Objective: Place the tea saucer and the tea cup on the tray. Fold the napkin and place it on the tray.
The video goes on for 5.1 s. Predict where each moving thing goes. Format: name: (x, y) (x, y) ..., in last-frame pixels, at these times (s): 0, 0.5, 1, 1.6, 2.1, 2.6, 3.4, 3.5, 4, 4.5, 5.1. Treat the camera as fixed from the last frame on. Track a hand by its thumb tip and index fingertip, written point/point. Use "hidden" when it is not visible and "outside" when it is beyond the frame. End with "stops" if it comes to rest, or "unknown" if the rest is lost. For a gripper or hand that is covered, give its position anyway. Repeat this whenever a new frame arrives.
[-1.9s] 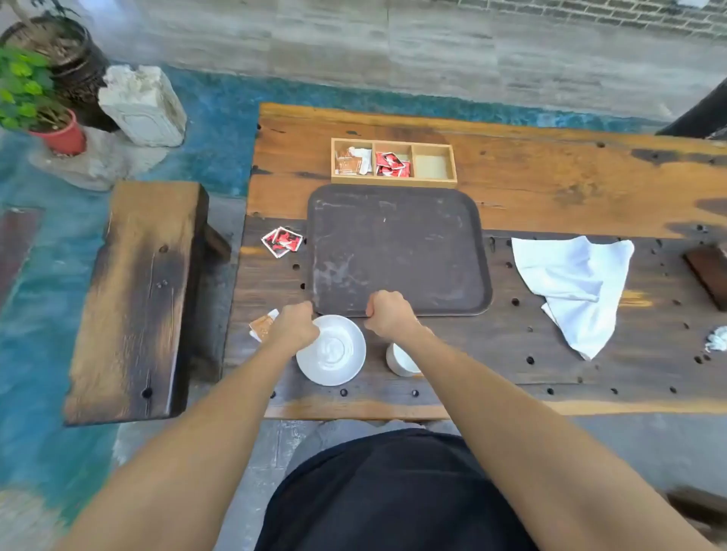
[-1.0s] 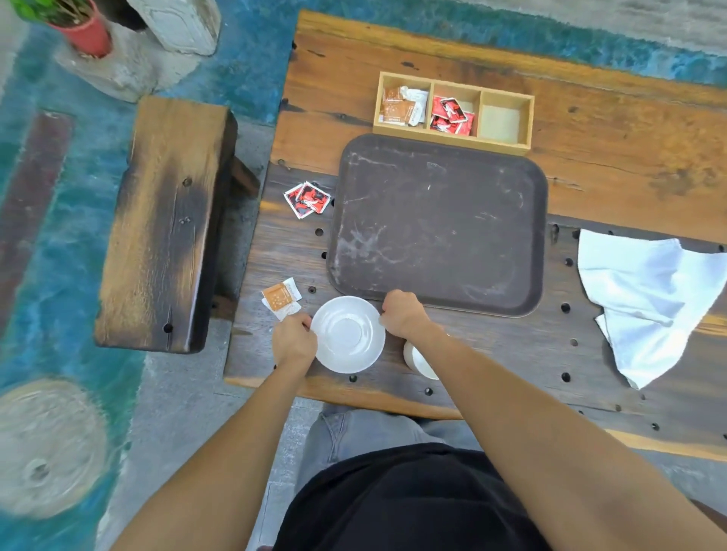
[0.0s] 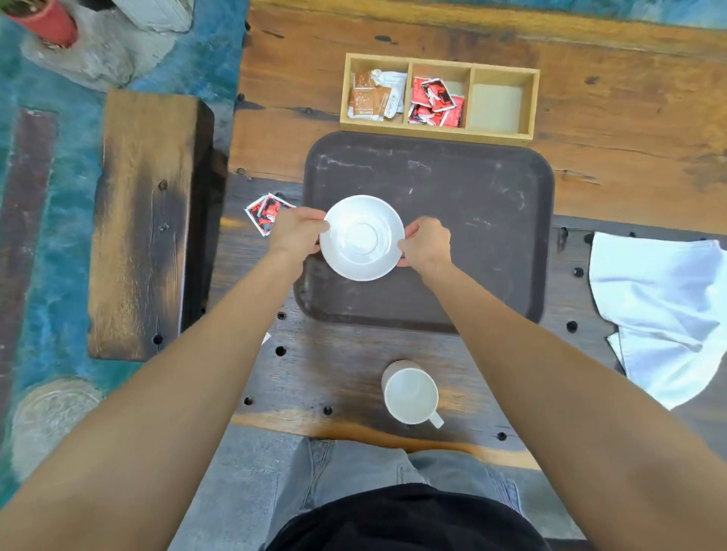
white saucer: (362, 237) (358, 200) stops
white tea cup: (410, 393) (410, 393) (410, 393) (410, 393) (409, 385) (402, 299) (358, 187) stops
left hand: (323, 230)/(327, 220) (324, 199)/(322, 187) (321, 256)/(319, 221) (319, 311)/(333, 277) (312, 311)/(334, 273) (313, 311)/(333, 272) (313, 312)/(334, 273) (313, 312)/(334, 273) (322, 312)/(335, 274) (394, 329)/(402, 297) (515, 359)/(526, 330)
right hand: (409, 252)/(405, 242) (403, 209)/(399, 200) (403, 218)/(409, 212) (424, 368)/(430, 362) (433, 400)/(434, 382) (427, 314)/(426, 303) (374, 204)/(381, 198) (375, 205)/(381, 199) (393, 258)/(404, 240) (463, 353)/(474, 331) (619, 412)/(623, 392)

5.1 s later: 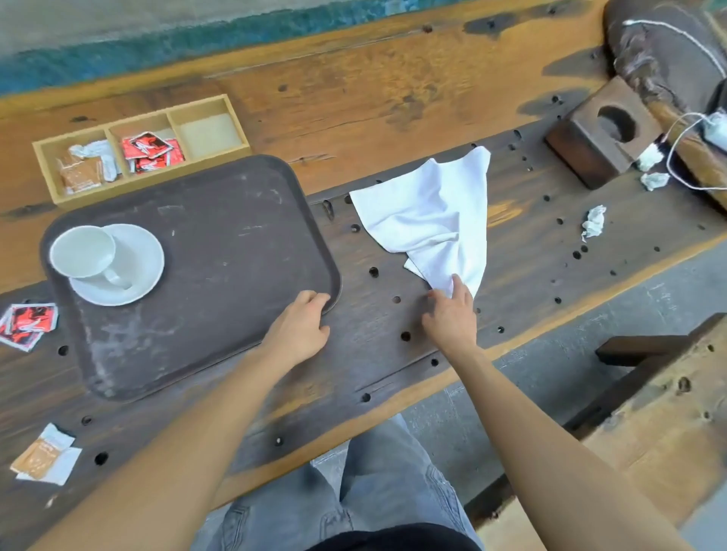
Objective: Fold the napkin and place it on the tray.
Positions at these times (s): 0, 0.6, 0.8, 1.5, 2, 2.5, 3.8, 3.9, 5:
white cloth napkin: (436, 219) (432, 218) (426, 213) (358, 175) (252, 182) (228, 186) (266, 230) (270, 250) (279, 266)
left hand: (324, 324)/(326, 295) (429, 271)/(439, 218) (426, 247)/(429, 247) (236, 121)/(235, 126) outside outside (30, 253)/(36, 245) (53, 269)/(55, 263) (119, 259)/(124, 253)
right hand: (433, 317)/(433, 300) (470, 266)/(460, 256) (475, 241)/(464, 228) (443, 126)/(441, 120) (384, 114)/(383, 121) (381, 75)/(371, 84) (416, 176)/(414, 176) (416, 195)/(414, 195) (362, 172)/(366, 184)

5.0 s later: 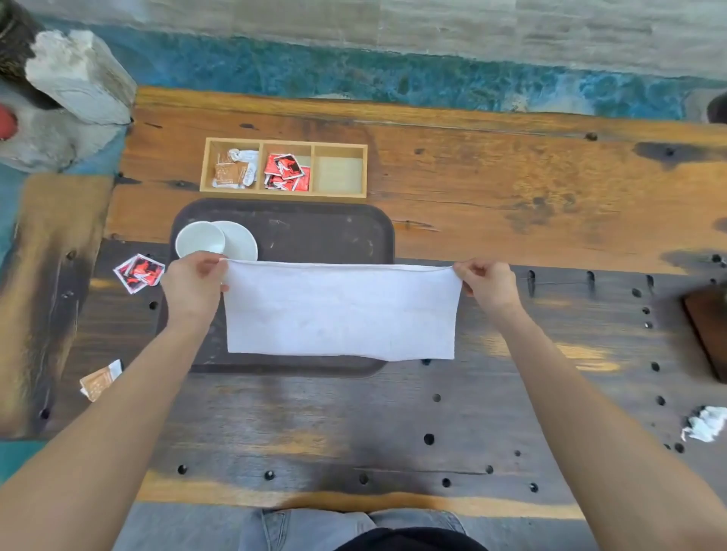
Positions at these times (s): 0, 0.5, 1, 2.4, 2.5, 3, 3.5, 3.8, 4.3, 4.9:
white cloth napkin: (343, 310) (336, 310) (332, 312) (318, 334) (313, 321) (300, 275) (308, 254) (315, 270) (316, 333) (327, 299)
left hand: (221, 264)/(226, 260) (271, 354)/(274, 359) (353, 354)/(354, 351) (268, 316)/(268, 315) (264, 304)/(262, 304) (242, 244)/(235, 227) (245, 240)/(250, 227) (250, 249)/(254, 248) (261, 283)/(265, 275) (282, 327)/(275, 323)
right hand: (458, 266)/(456, 277) (402, 285)/(401, 272) (353, 282)/(359, 267) (371, 297)/(382, 287) (372, 291)/(385, 280) (384, 255)/(385, 240) (381, 246)/(376, 220) (385, 261)/(386, 251) (374, 291)/(376, 286) (386, 322)/(385, 325)

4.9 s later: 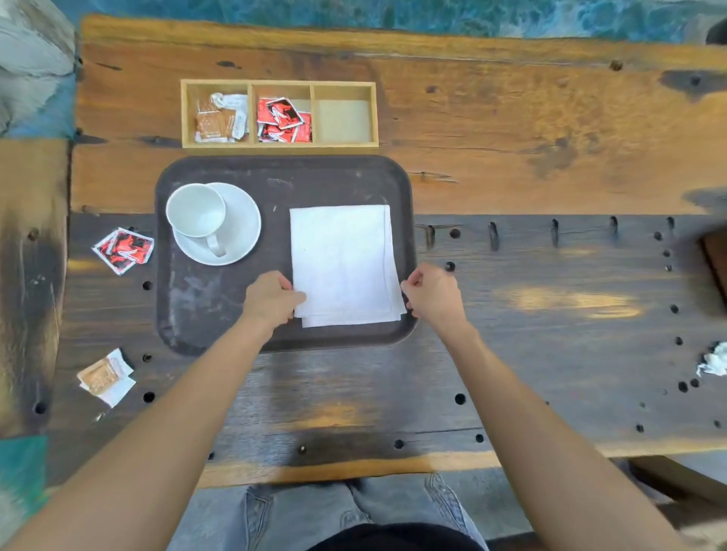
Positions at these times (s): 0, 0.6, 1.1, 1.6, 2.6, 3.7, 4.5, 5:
white cloth napkin: (345, 265) (344, 265) (350, 272) (349, 275) (351, 275) (332, 294) (333, 300) (327, 301)
left hand: (299, 299)/(290, 295) (306, 307)/(302, 309) (323, 324)/(319, 323) (298, 322)/(301, 323) (302, 308)/(300, 316) (284, 280)/(286, 286) (281, 299)/(280, 298) (282, 299)/(273, 310)
right hand: (412, 286)/(410, 289) (389, 304)/(395, 309) (410, 317)/(413, 312) (404, 316)/(413, 319) (381, 238)/(389, 239) (367, 320)/(369, 337) (372, 339)/(379, 344) (365, 306)/(375, 300)

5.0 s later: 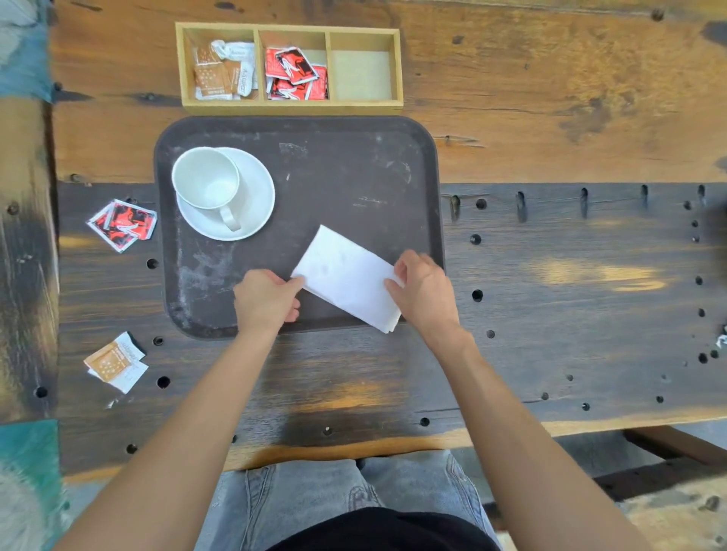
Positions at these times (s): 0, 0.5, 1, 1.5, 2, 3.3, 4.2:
white cloth napkin: (350, 278) (355, 278) (365, 230) (376, 204) (386, 224) (379, 191) (365, 185)
left hand: (302, 277)/(291, 289) (307, 270)/(296, 270) (335, 189)/(333, 185) (350, 170)/(350, 150) (354, 211)/(360, 204) (351, 206)/(356, 192) (300, 239)/(295, 233)
right hand: (391, 283)/(400, 276) (334, 238)/(324, 222) (394, 182)/(386, 178) (406, 156)/(398, 147) (421, 199)/(418, 190) (404, 203)/(404, 196) (375, 200)/(375, 186)

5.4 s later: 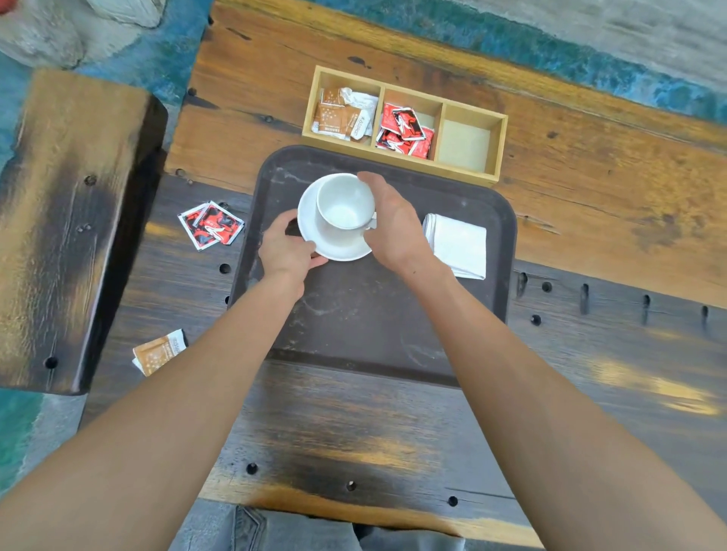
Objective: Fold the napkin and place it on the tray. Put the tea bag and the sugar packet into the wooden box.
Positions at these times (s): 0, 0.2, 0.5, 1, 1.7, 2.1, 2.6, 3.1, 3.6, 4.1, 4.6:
white cloth napkin: (457, 245) (457, 245) (441, 243) (447, 246) (449, 237) stops
red tea bag packets: (211, 225) (211, 225) (211, 225) (211, 225) (211, 225) (211, 225) (204, 225) (197, 216) (202, 225) (214, 229) (300, 196)
brown and white sugar packets: (158, 352) (158, 352) (158, 352) (158, 352) (158, 352) (186, 356) (186, 367) (189, 363) (202, 360) (195, 350) (225, 279)
left hand: (317, 250)/(306, 215) (317, 248)/(307, 214) (319, 251)/(299, 226) (318, 263)/(298, 234) (196, 339)/(185, 304) (146, 387)/(159, 357) (132, 396)/(141, 386) (142, 388)/(144, 367) (166, 379)/(169, 348) (177, 355)/(171, 341) (219, 275)/(208, 265)
right hand: (377, 231)/(364, 176) (375, 234)/(364, 175) (453, 245)/(457, 213) (454, 263)/(459, 228) (298, 317)/(280, 275) (230, 298)/(215, 273) (215, 236)/(220, 212) (201, 217)/(212, 195) (203, 236)/(204, 211) (212, 234)/(205, 218) (297, 199)/(298, 180)

